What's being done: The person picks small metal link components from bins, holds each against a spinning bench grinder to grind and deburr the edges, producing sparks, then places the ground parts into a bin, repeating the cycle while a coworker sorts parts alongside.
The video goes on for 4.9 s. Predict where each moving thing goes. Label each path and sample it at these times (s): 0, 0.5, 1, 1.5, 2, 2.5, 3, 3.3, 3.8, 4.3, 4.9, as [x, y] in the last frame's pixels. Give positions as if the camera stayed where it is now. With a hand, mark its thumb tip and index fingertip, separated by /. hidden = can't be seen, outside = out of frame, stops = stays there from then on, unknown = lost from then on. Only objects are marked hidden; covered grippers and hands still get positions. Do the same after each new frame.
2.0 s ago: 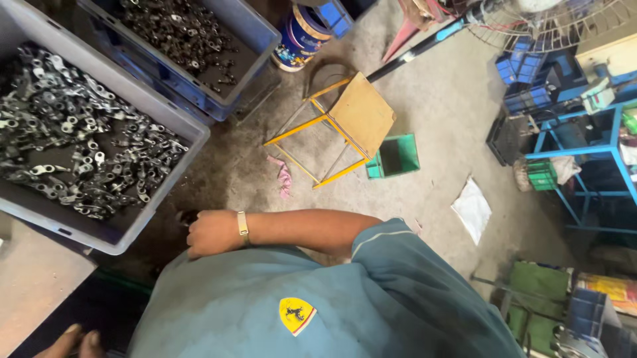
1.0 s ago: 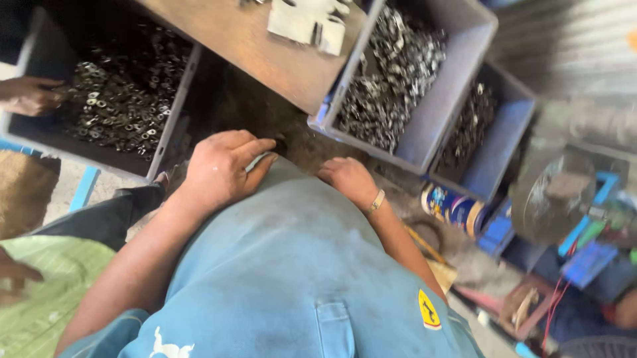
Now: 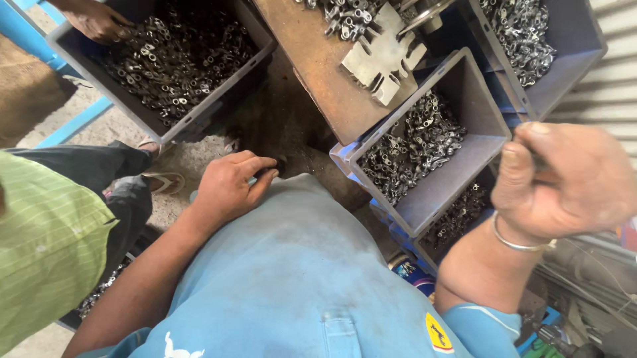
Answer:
small metal link: hidden hidden hidden hidden hidden [367, 71] [391, 73] [398, 61] [403, 61] [414, 38] [417, 56]
left hand: [276, 175]/[273, 165] [276, 174]/[274, 161] [288, 170]/[287, 159] [340, 85]/[339, 68] [362, 22]/outside [369, 47]/[353, 65] [382, 49]/[368, 60] [310, 96]/[303, 95] [305, 102]/[299, 99] [307, 110]/[301, 107] [308, 122]/[304, 119]
right hand: [508, 144]/[531, 132] [408, 143]/[419, 140] [350, 184]/[356, 177] [370, 157]/[396, 135] [348, 109]/[372, 89] [354, 106]/[382, 78] [379, 76]/[398, 64] [387, 58]/[406, 51] [394, 54]/[411, 55] [402, 33]/[420, 40] [413, 59]/[427, 64]

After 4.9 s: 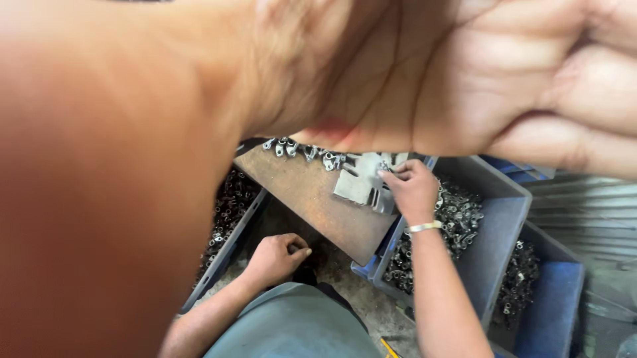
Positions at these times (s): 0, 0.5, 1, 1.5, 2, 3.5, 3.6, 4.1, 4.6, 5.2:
small metal link: [386, 168] [395, 194] [392, 207] [383, 170] [377, 150] hidden hidden hidden hidden hidden
small metal link: hidden hidden [345, 163] [344, 182] [304, 236] [338, 186] [345, 190] [375, 158] [374, 151] [385, 171]
left hand: [307, 255]/[303, 251] [325, 153]/[329, 145] [342, 168]/[345, 157] [354, 188]/[351, 176] [315, 240]/[315, 232] [327, 187]/[333, 182] [339, 189]/[344, 186] [324, 209]/[325, 202] [295, 132]/[292, 115] [282, 128]/[286, 109]
right hand: [384, 171]/[399, 171] [395, 194]/[396, 188] [381, 208]/[392, 194] [375, 169]/[387, 162] [369, 152]/[384, 154] [343, 199]/[353, 176] [346, 193]/[356, 179] [366, 157]/[381, 158] [368, 153]/[381, 157] [379, 179]/[395, 182]

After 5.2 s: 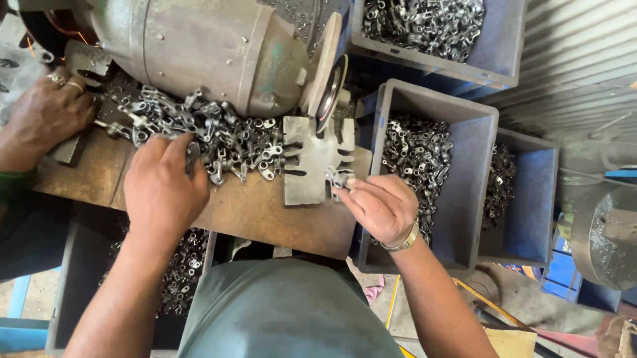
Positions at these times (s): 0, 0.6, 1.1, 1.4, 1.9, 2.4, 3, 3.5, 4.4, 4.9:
small metal link: [339, 179] [328, 166] [327, 151] [326, 141] hidden hidden hidden hidden hidden hidden
small metal link: [192, 154] [279, 204] [281, 211] [282, 215] [283, 223] [300, 198] [320, 137] [293, 222] hidden hidden
small metal link: hidden hidden hidden hidden hidden hidden hidden hidden [160, 148] [282, 216]
left hand: [197, 164]/[190, 138] [291, 204]/[292, 196] [307, 208]/[296, 181] [291, 222]/[285, 194] [288, 214]/[287, 214] [307, 188]/[302, 186] [293, 238]/[289, 232] [284, 240]/[284, 226] [187, 163]/[171, 154] [273, 215]/[273, 203]
right hand: [336, 187]/[355, 193] [324, 173]/[335, 164] [316, 158]/[335, 151] [314, 144]/[334, 138] [389, 125]/[397, 115] [301, 211]/[308, 196] [311, 145]/[333, 142] [302, 232]/[314, 214] [397, 133]/[409, 122] [282, 225]/[281, 205]

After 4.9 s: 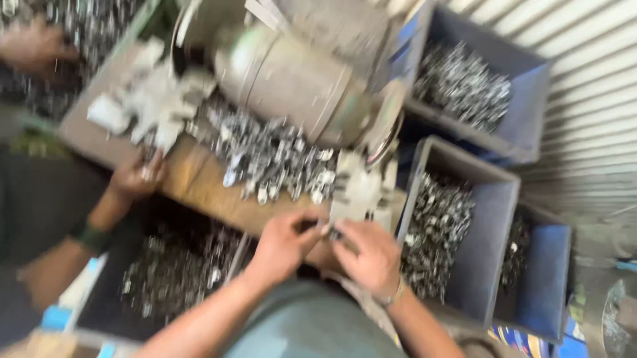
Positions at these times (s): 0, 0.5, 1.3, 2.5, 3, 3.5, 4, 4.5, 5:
small metal link: [331, 232] [367, 187] [378, 188] [368, 201] [369, 180] [451, 117] hidden hidden hidden
small metal link: hidden hidden [229, 166] [334, 206] [301, 263] [320, 247] [366, 214] [367, 179] [399, 190]
left hand: [323, 231]/[323, 220] [307, 224]/[304, 211] [237, 171]/[228, 158] [350, 214]/[347, 194] [308, 268]/[308, 252] [323, 250]/[322, 245] [350, 212]/[349, 202] [336, 244]/[333, 233] [327, 188]/[329, 180]
right hand: [331, 240]/[336, 221] [359, 192]/[376, 187] [364, 190]/[381, 190] [359, 204]/[372, 201] [360, 183]/[377, 183] [459, 161]/[472, 153] [358, 215]/[370, 208] [359, 182]/[376, 182] [402, 186]/[414, 183]

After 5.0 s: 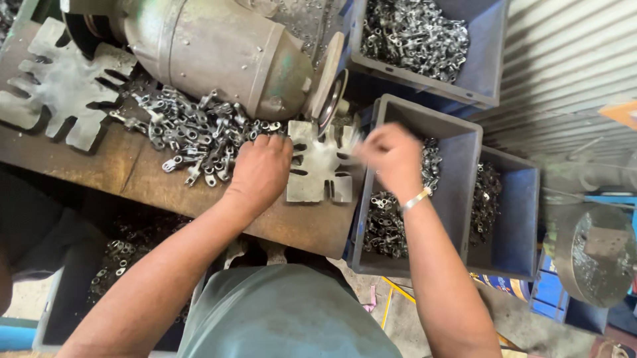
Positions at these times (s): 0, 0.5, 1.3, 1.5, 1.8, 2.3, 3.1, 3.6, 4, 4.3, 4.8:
small metal link: hidden [313, 202] [322, 141] [331, 150] [392, 95] hidden hidden hidden hidden hidden hidden
small metal link: hidden hidden hidden hidden hidden [258, 215] [324, 152] [324, 143] [323, 172] [330, 182] hidden
small metal link: [175, 163] [175, 163] [175, 163] [175, 163] [175, 163] [175, 163] [175, 163] [178, 165] [180, 166] [182, 179] [292, 209]
left hand: [281, 158]/[282, 150] [311, 198]/[308, 203] [287, 230]/[284, 220] [263, 223]/[259, 211] [199, 182]/[187, 169] [252, 216]/[253, 209] [253, 204]/[251, 186] [199, 173]/[195, 156] [184, 173]/[177, 158] [190, 179]/[186, 164] [294, 204]/[290, 202]
right hand: [357, 146]/[370, 141] [314, 208]/[319, 191] [315, 144]/[332, 143] [323, 154]/[339, 150] [397, 107]/[406, 104] [270, 231]/[265, 206] [313, 158]/[330, 152] [316, 147]/[334, 147] [321, 179]/[333, 181] [321, 184]/[338, 181] [305, 225]/[310, 204]

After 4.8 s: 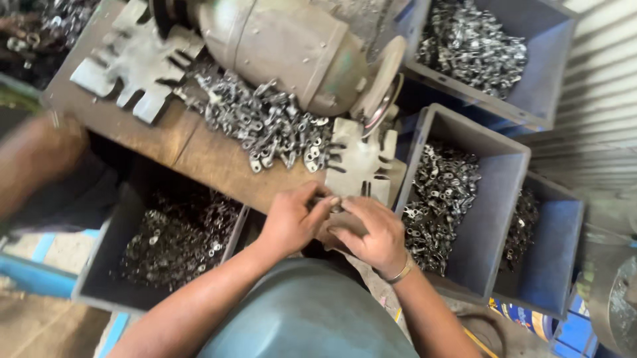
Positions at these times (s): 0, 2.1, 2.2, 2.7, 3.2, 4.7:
small metal link: [331, 203] hidden hidden [355, 195] [366, 147] [334, 225]
right hand: [340, 221]/[350, 201] [356, 207]/[358, 196] [349, 210]/[354, 195] [349, 194]/[361, 184] [352, 148]/[371, 148] [334, 237]/[341, 216]

